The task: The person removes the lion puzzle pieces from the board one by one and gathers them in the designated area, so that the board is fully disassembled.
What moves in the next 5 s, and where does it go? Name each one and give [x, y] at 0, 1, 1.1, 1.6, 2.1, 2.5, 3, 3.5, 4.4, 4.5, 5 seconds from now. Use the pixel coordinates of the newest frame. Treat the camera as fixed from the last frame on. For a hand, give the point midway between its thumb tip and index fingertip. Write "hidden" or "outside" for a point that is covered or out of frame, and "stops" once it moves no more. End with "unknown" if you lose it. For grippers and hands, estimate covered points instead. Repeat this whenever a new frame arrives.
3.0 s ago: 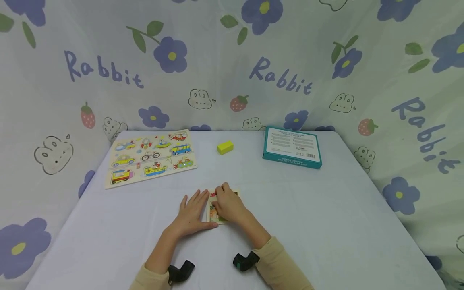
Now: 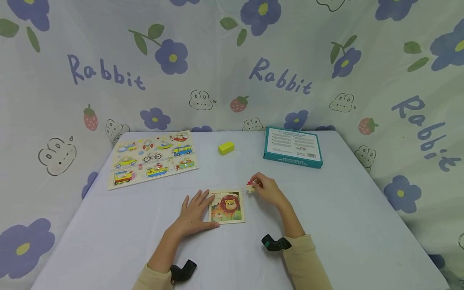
right hand: [248, 185] [253, 188] [254, 188] [256, 188] [248, 188] [236, 192] [223, 201] stops

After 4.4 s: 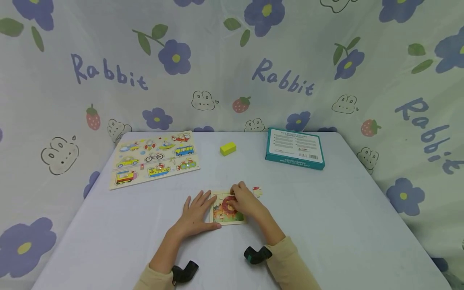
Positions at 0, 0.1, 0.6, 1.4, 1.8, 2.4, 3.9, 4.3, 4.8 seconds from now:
puzzle piece with red lion mane: [227, 198] [227, 198] [227, 198] [227, 198] [227, 198] [227, 198] [229, 195] [232, 192] [250, 186]
right hand: [224, 200] [224, 200] [224, 200] [224, 200] [224, 200] [224, 200] [225, 200] [230, 197] [248, 192]

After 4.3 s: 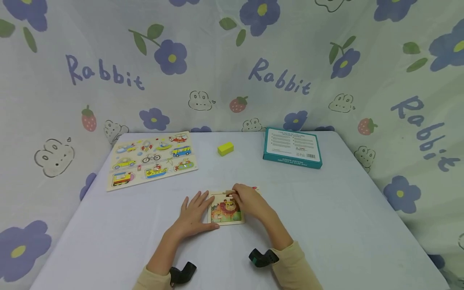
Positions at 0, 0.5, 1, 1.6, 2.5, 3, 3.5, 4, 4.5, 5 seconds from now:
puzzle piece with red lion mane: [230, 193] [247, 186] [260, 185] [270, 187] stops
right hand: [228, 197] [246, 192] [260, 189] [269, 189] [272, 191] [270, 190] [265, 194] [266, 193] [266, 194] [253, 196]

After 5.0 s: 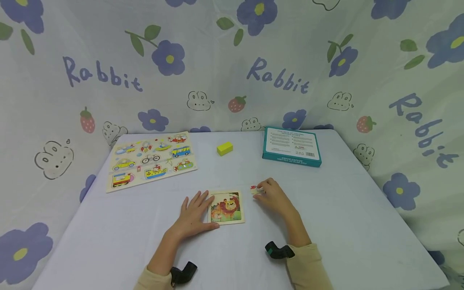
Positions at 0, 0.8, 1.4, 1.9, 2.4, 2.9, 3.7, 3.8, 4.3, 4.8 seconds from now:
puzzle piece with dark green corner: [234, 197] [234, 197] [234, 197] [234, 197] [230, 197] [230, 197] [241, 192] [243, 190] [259, 185] [271, 184]
right hand: [252, 195] [227, 204] [226, 204] [226, 204] [224, 206] [225, 205] [236, 193] [239, 191] [255, 186] [264, 184]

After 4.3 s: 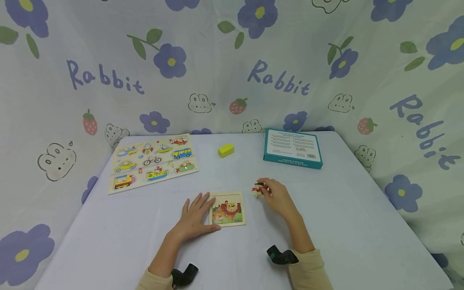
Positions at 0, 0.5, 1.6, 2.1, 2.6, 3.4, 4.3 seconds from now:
puzzle piece with dark green corner: [260, 187] [272, 185] [283, 189] [284, 190] [284, 190] hidden [284, 191]
right hand: [256, 188] [265, 185] [280, 189] [283, 189] [283, 189] [270, 184] [236, 198]

